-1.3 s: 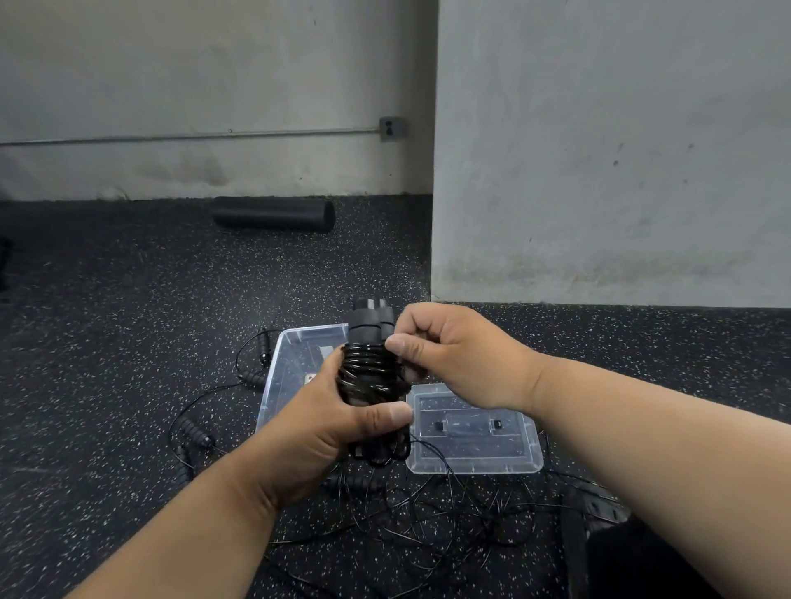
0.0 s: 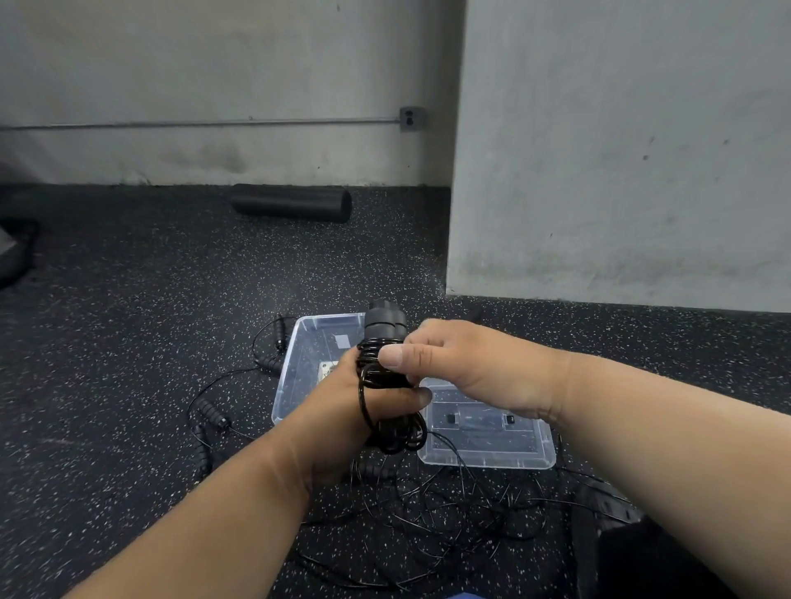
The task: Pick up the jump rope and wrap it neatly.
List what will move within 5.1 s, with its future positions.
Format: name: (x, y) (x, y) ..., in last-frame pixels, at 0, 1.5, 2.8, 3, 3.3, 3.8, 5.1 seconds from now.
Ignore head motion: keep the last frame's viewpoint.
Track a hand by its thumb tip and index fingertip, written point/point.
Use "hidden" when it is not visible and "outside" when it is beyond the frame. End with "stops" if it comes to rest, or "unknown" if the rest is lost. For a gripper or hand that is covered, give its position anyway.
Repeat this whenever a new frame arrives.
black jump rope: (389, 374) (400, 364) (397, 381) (397, 383) (391, 361) (386, 364) (402, 390)
left hand: (431, 394)/(421, 371) (438, 404)/(396, 321) (430, 424)/(402, 356) (428, 424)/(404, 358) (424, 399)/(393, 337) (386, 333)/(402, 346) (423, 422)/(397, 371)
right hand: (367, 360)/(413, 387) (401, 363)/(440, 358) (416, 376)/(414, 360) (417, 373)/(421, 373) (432, 337)/(440, 338) (420, 325)/(428, 328) (406, 345)/(412, 350)

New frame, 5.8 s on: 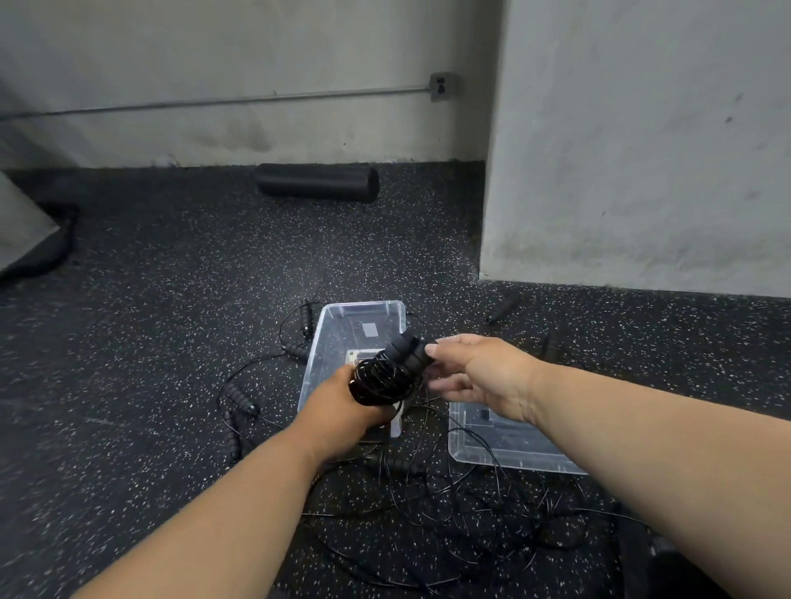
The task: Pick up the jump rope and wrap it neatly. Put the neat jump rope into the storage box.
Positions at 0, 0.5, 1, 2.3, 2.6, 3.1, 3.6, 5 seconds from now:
black jump rope: (386, 373) (354, 377) (366, 393) (372, 416) stops
black jump rope: (467, 509) (467, 509) (467, 509) (467, 509) (467, 509) (489, 477) (483, 445) (533, 202)
clear plastic storage box: (352, 358) (352, 358) (352, 358) (356, 378) (355, 381) (361, 376) (361, 366) (367, 395)
left hand: (394, 410)/(378, 379) (333, 394)/(332, 377) (356, 387)/(367, 378) (354, 451)/(370, 450) (368, 453)/(371, 444) (366, 443)/(383, 444) (368, 432)/(379, 429) (586, 419)/(569, 357)
right hand: (427, 350)/(427, 354) (441, 358)/(439, 362) (427, 369)/(425, 371) (466, 411)/(470, 416) (480, 449)/(491, 448) (478, 469)/(501, 447) (470, 417)/(472, 429) outside

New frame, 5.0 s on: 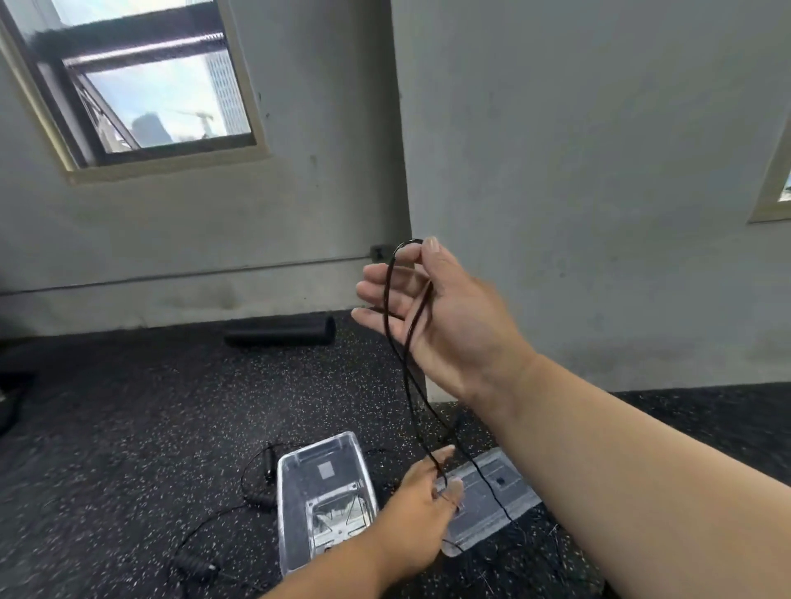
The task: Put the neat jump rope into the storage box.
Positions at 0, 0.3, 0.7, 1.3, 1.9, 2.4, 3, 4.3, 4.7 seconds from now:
black jump rope: (408, 352) (400, 351) (426, 370) (390, 455) (423, 421) (370, 436) (417, 501) (410, 471) (405, 472)
left hand: (464, 478)/(456, 442) (464, 467)/(473, 477) (417, 446)/(437, 485) (351, 388)/(370, 408) (406, 466)/(410, 428) (384, 437)/(404, 461) (332, 403)/(345, 399) (444, 481)/(430, 441) (431, 479)/(415, 485)
right hand: (428, 243)/(397, 260) (427, 238)/(394, 248) (478, 254)/(447, 251) (401, 488)/(405, 507) (401, 343)/(406, 380) (412, 327)/(377, 356) (390, 431)/(397, 459) (392, 355)/(377, 384) (424, 337)/(393, 367)

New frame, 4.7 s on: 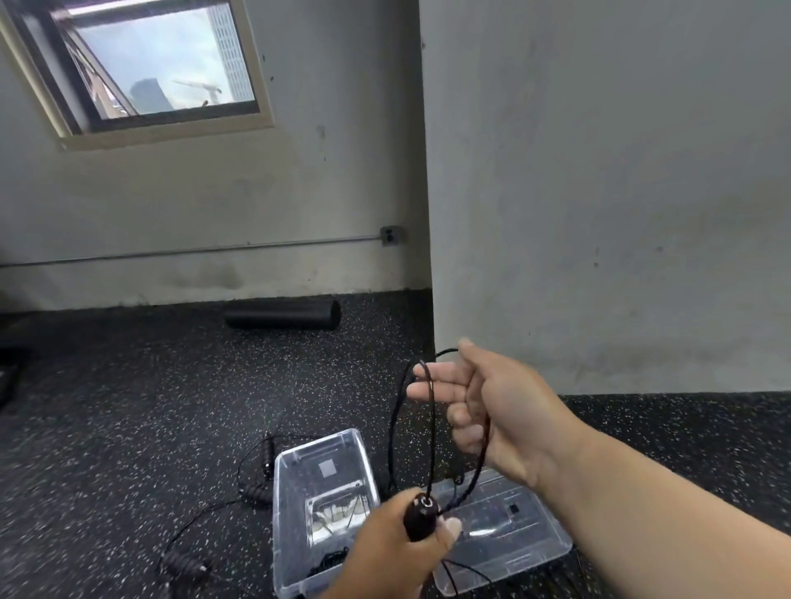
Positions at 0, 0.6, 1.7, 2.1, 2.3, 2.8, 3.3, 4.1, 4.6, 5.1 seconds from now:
black jump rope: (423, 506) (371, 482) (362, 488) (390, 503) (393, 517) (395, 509) (384, 500) (382, 502) (416, 471) (374, 446)
left hand: (459, 524)/(437, 529) (406, 465)/(400, 481) (375, 438)/(379, 423) (405, 486)/(402, 457) (413, 494)/(412, 462) (399, 456)/(402, 450) (374, 443)/(392, 445) (366, 437)/(389, 448) (411, 491)/(343, 400) (404, 484)/(391, 467)
right hand: (455, 342)/(413, 378) (411, 484)/(417, 500) (397, 504)/(406, 531) (422, 388)/(404, 408) (425, 374)/(402, 391) (411, 441)/(400, 467) (377, 509)/(378, 514) (370, 536)/(377, 533) (444, 479)/(444, 463) (413, 469)/(418, 382)

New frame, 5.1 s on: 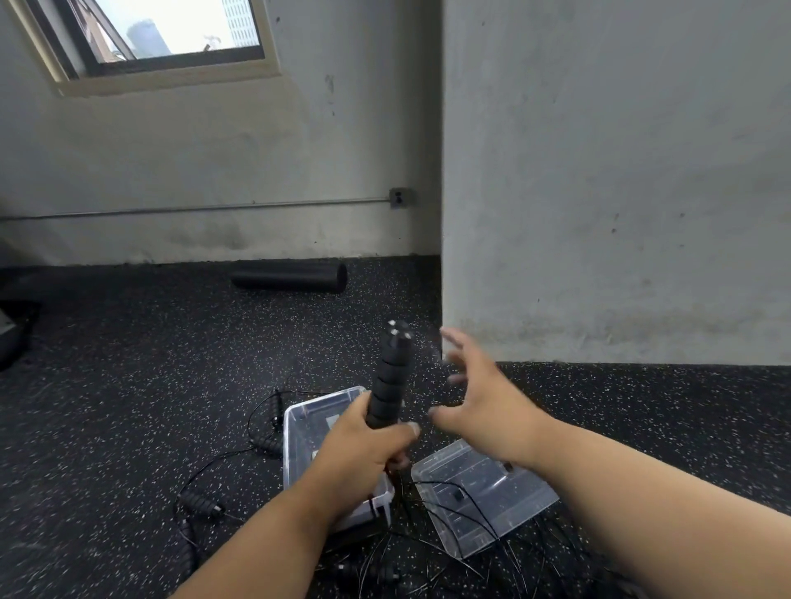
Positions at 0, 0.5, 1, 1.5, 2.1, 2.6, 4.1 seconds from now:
black jump rope: (388, 395) (318, 385) (454, 494) (390, 407) (405, 418) (409, 417) (464, 475)
left hand: (417, 431)/(404, 415) (353, 396)/(339, 387) (445, 529)/(447, 492) (394, 443)/(383, 403) (420, 469)/(399, 370) (426, 469)/(412, 387) (467, 548)/(461, 447)
right hand: (426, 417)/(433, 336) (423, 418)/(453, 427) (430, 427)/(446, 416) (401, 443)/(412, 447) (410, 460)/(435, 452) (423, 459)/(449, 452) (448, 438)/(464, 443)

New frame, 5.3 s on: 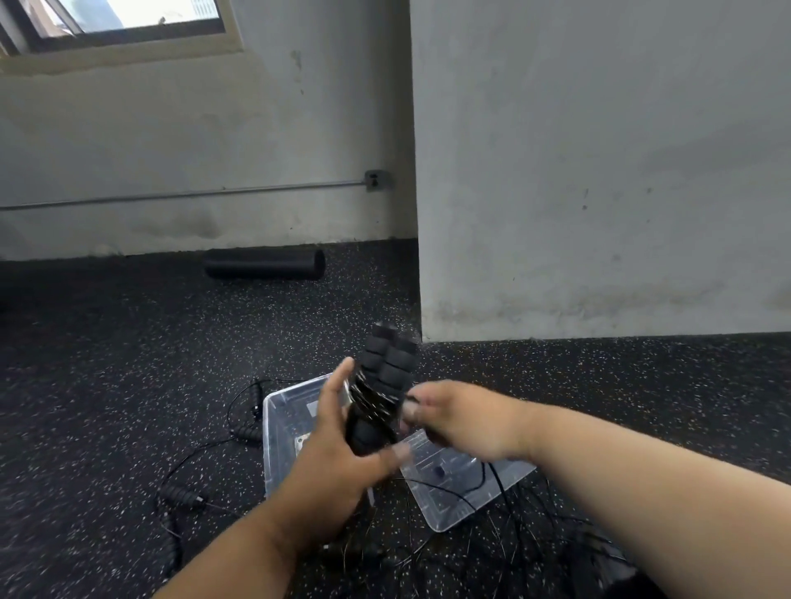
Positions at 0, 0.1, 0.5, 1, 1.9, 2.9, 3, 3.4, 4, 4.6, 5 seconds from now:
black jump rope: (377, 393) (357, 389) (393, 471) (415, 431) (367, 390) (406, 476) (383, 435) (351, 394) (355, 403) (350, 404) (347, 402)
left hand: (403, 458)/(353, 356) (387, 439)/(338, 356) (405, 521)/(407, 422) (428, 504)/(403, 381) (389, 455)/(361, 363) (372, 556)/(406, 416) (378, 517)/(411, 437) (366, 431)/(372, 409) (377, 413)/(388, 398) (379, 403)/(374, 400) (376, 400)/(360, 394)
right hand: (404, 410)/(421, 434) (397, 441)/(415, 446) (402, 488)/(411, 473) (428, 419)/(437, 426) (403, 414)/(420, 446) (409, 442)/(408, 435) (413, 437)/(406, 438) (406, 416)/(400, 428) (382, 420)/(389, 432) (374, 439)/(400, 447) (376, 431)/(404, 451)

